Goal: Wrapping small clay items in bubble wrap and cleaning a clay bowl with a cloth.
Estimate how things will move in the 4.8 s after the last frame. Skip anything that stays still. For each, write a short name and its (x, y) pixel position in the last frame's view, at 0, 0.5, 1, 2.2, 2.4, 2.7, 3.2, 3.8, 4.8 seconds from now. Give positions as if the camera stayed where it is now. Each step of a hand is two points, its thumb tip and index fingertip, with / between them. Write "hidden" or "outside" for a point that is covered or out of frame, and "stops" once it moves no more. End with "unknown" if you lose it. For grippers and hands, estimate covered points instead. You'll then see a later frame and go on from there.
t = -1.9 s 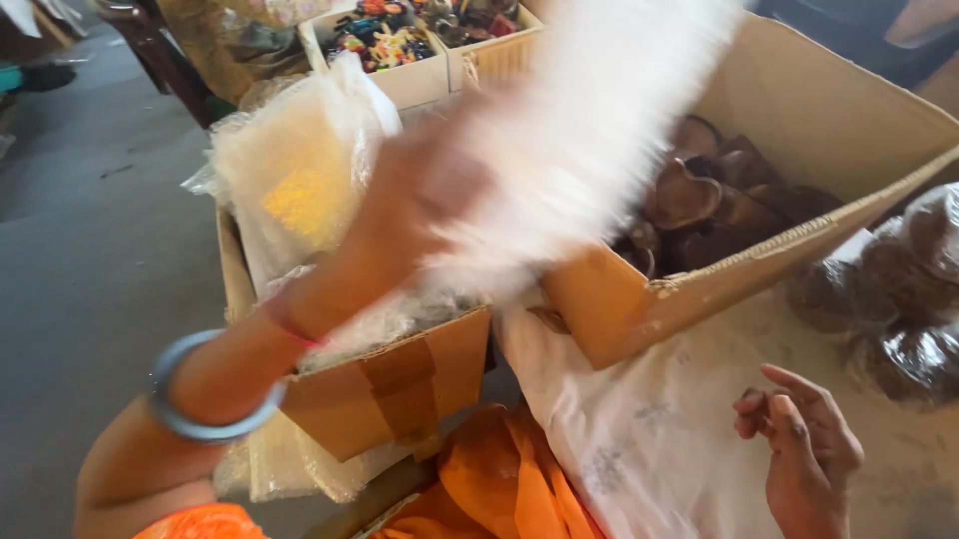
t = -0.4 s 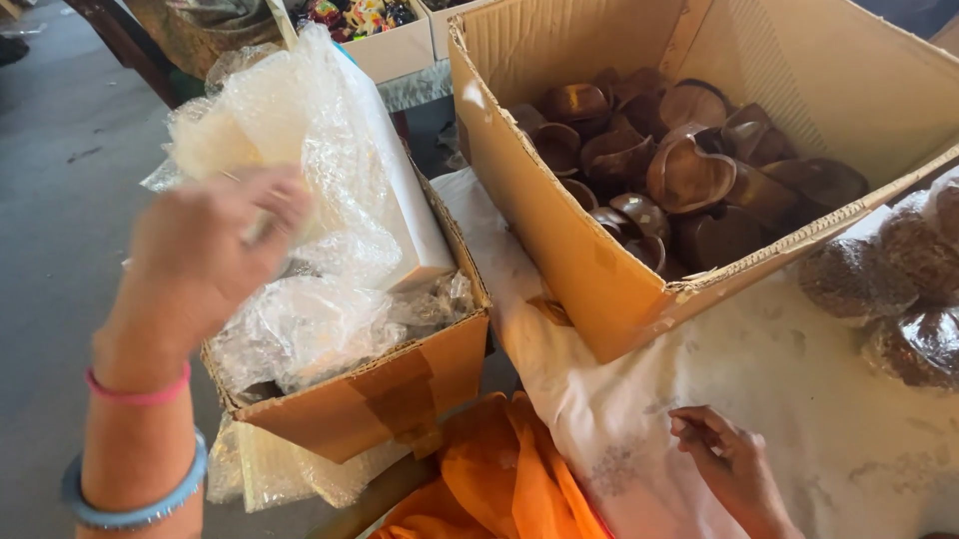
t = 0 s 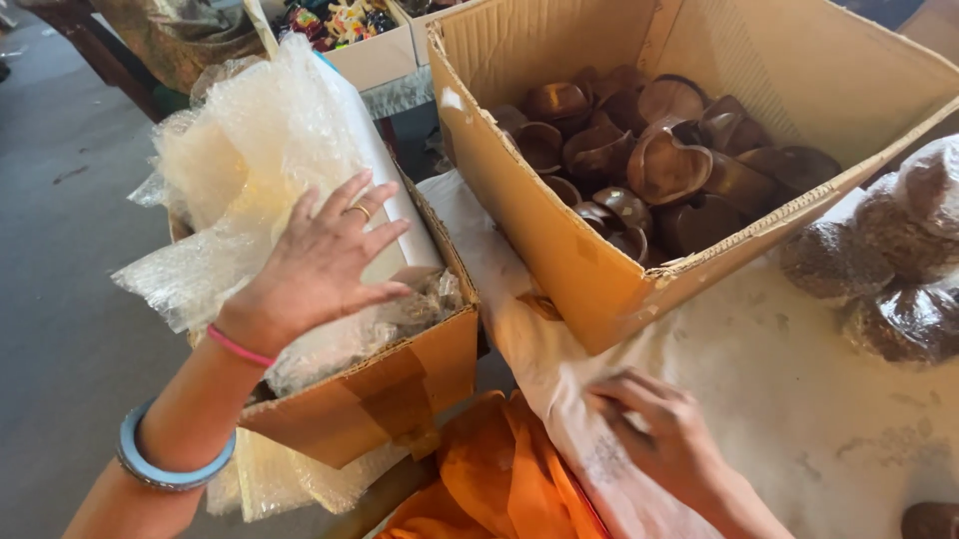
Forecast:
small torn bubble wrap piece: (330, 347) (319, 352) (382, 316) (858, 438) (934, 519) outside outside outside outside
left hand: (406, 294)/(407, 217) (363, 244)/(364, 198) (380, 306)/(373, 246) unknown
right hand: (601, 401)/(597, 388) (379, 351)/(372, 318) (462, 278)/(459, 270) (933, 526)/(929, 523) outside outside outside outside outside

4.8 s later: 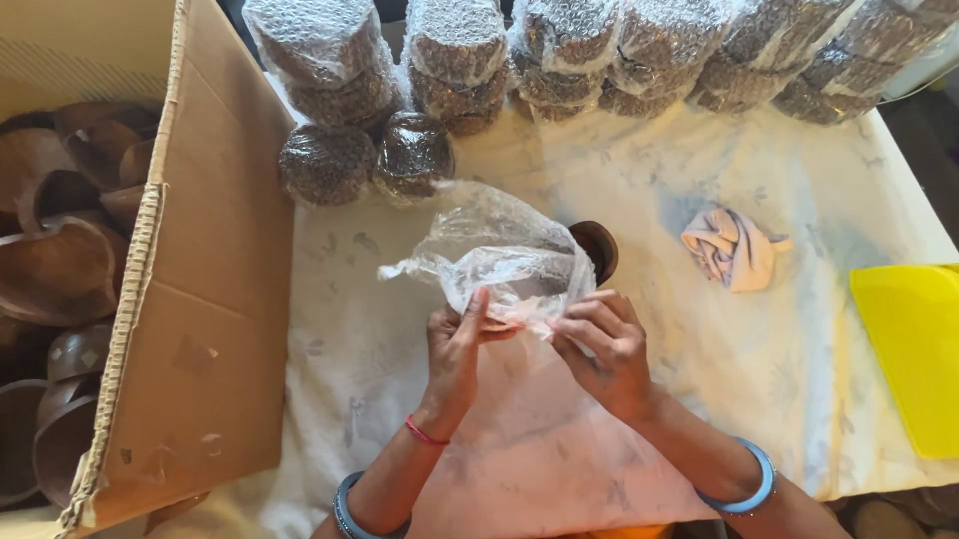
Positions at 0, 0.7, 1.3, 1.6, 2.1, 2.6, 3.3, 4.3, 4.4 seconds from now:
small torn bubble wrap piece: (499, 262) (478, 260) (498, 285) (504, 248) (521, 231) (506, 224) (536, 259) (582, 247) (584, 248)
left hand: (481, 293)/(505, 312) (441, 284)/(449, 281) (460, 312)/(465, 292) (407, 271)/(403, 268) (466, 294)/(455, 259) (401, 268)/(407, 272) (430, 274)/(426, 274) (584, 296)/(571, 201) (584, 297)/(574, 201)
right hand: (552, 333)/(554, 321) (580, 338)/(581, 330) (556, 322)/(573, 268) (614, 282)/(616, 258) (618, 277)/(640, 248) (634, 302)/(634, 221) (637, 253)/(652, 220) (651, 261)/(641, 209) (626, 265)/(622, 213)

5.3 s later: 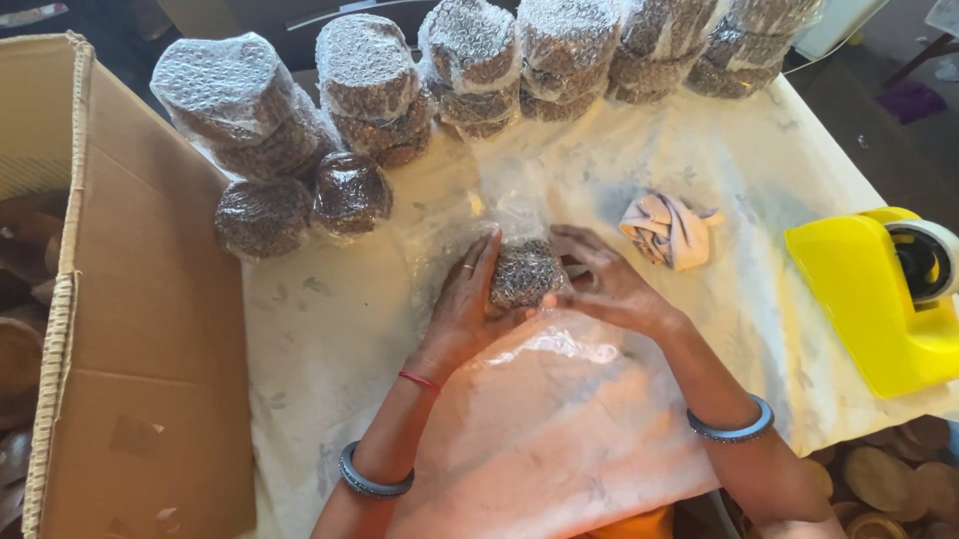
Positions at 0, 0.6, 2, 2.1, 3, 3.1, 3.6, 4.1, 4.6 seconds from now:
small torn bubble wrap piece: (524, 274) (524, 278) (500, 281) (498, 281) (513, 280) (512, 284) (503, 284) (517, 289) (516, 287)
small brown clay bowl: (526, 274) (524, 281) (508, 265) stops
left hand: (533, 312)/(493, 227) (528, 330)/(492, 231) (419, 289)/(397, 289) (403, 283)/(381, 285) (465, 270)/(488, 259) (466, 280)/(486, 267) (501, 314)/(503, 267) (500, 307)/(512, 265) (504, 313)/(528, 274)
right hand: (548, 302)/(553, 233) (534, 328)/(543, 218) (597, 257)/(592, 251) (622, 249)/(613, 227) (593, 286)/(581, 276) (581, 297)/(580, 279) (551, 312)/(568, 299) (596, 314)/(574, 262) (586, 300)/(590, 283)

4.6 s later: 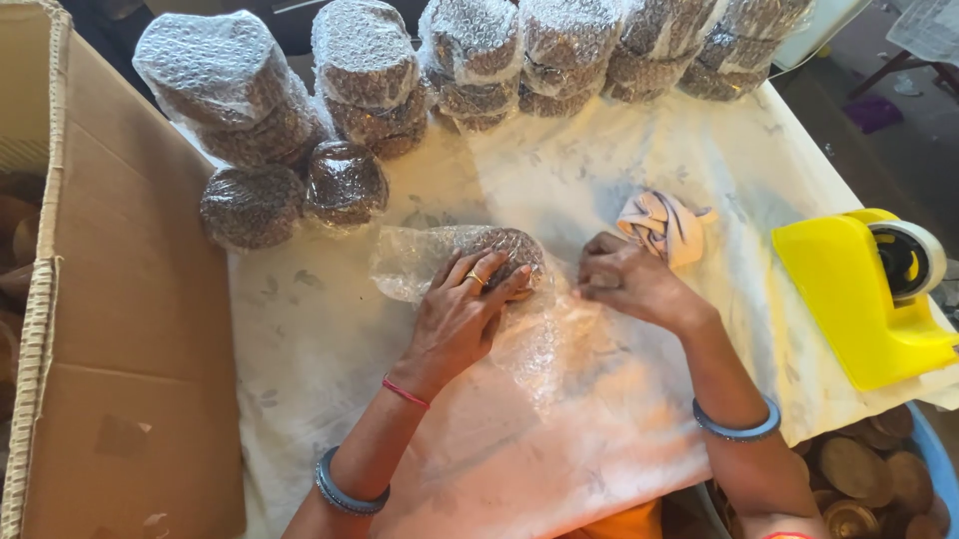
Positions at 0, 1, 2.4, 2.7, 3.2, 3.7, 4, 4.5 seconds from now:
small torn bubble wrap piece: (512, 281) (475, 265) (464, 269) (464, 267) (468, 262) (463, 257) (464, 257) (456, 261)
small brown clay bowl: (506, 264) (483, 267) (490, 272) (488, 272) (497, 269) stops
left hand: (501, 308)/(526, 268) (515, 332)/(525, 277) (479, 300)/(501, 271) (483, 295)/(498, 274) (509, 307)/(486, 285) (496, 291)/(499, 268) (499, 291)/(498, 275) (498, 292)/(498, 278)
right hand: (580, 295)/(584, 279) (546, 252)/(538, 218) (516, 365)/(484, 329) (518, 340)/(504, 326) (503, 251)/(504, 233) (502, 246)/(512, 207) (505, 249)/(498, 227) (507, 263)/(510, 248)

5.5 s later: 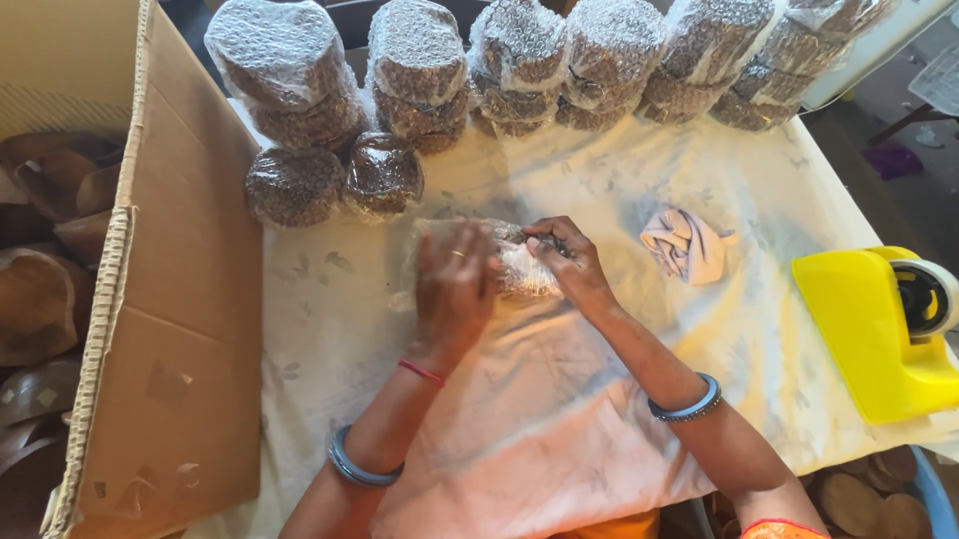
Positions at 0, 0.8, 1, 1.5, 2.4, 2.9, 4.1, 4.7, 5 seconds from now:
small torn bubble wrap piece: (502, 262) (486, 258) (480, 258) (505, 257) (529, 251) (525, 252) (532, 264) (565, 257) (565, 256)
small brown clay bowl: (527, 265) (523, 265) (524, 263) (524, 265) (541, 270) (539, 272) (535, 276) (557, 272) (565, 269)
left hand: (493, 261)/(489, 230) (450, 238)/(444, 218) (432, 287)/(418, 237) (484, 245)/(474, 239) (526, 294)/(518, 265) (549, 310)/(541, 255) (541, 307)/(542, 257) (577, 312)/(556, 259) (573, 304)/(562, 265)
right hand: (532, 246)/(527, 235) (538, 250)/(522, 240) (541, 253)/(526, 253) (526, 259)/(523, 252) (544, 252)/(531, 233) (561, 246)/(545, 237) (560, 258)/(551, 247) (618, 233)/(606, 202) (576, 251)/(563, 203)

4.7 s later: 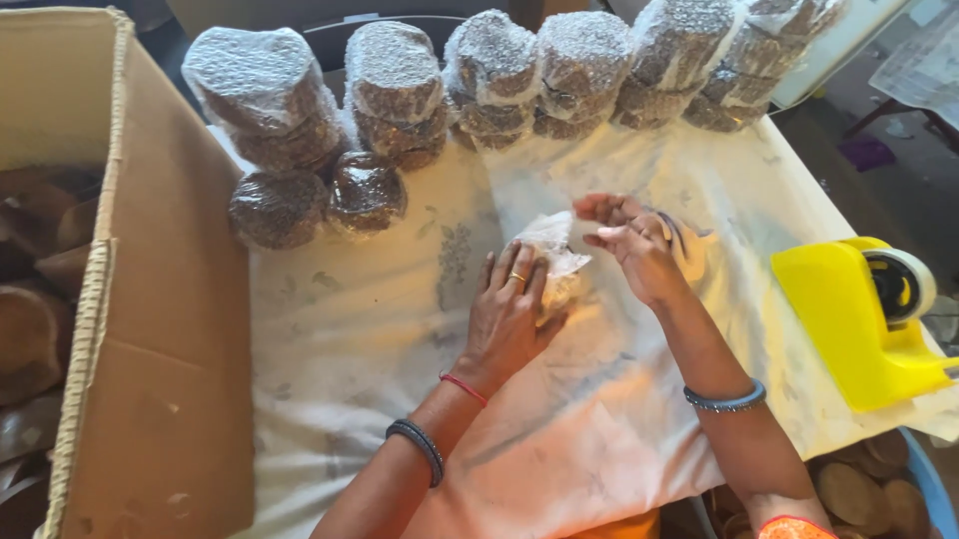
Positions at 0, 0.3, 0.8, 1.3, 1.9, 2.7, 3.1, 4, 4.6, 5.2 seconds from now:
small torn bubble wrap piece: (551, 258) (552, 257) (556, 256) (554, 270) (553, 268) (543, 260) (547, 261) (522, 272) (529, 274) (516, 271)
small brown clay bowl: (545, 273) (553, 269) (556, 269) (555, 279) (552, 277) (543, 270) (546, 269) (523, 277) (529, 280) (515, 277)
left hand: (566, 311)/(543, 260) (563, 303)/(549, 266) (560, 307)/(565, 268) (561, 307)/(559, 268) (558, 309)/(562, 260) (554, 297)/(555, 259) (551, 298)/(565, 269) (509, 265)/(498, 233) (515, 282)/(520, 259) (513, 278)/(491, 233)
right hand: (602, 232)/(589, 203) (562, 251)/(548, 206) (569, 237)/(559, 219) (578, 272)/(566, 256) (594, 287)/(574, 276) (567, 280)/(567, 271) (573, 285)/(578, 277) (529, 297)/(559, 259) (530, 298)/(557, 243) (530, 292)/(544, 245)

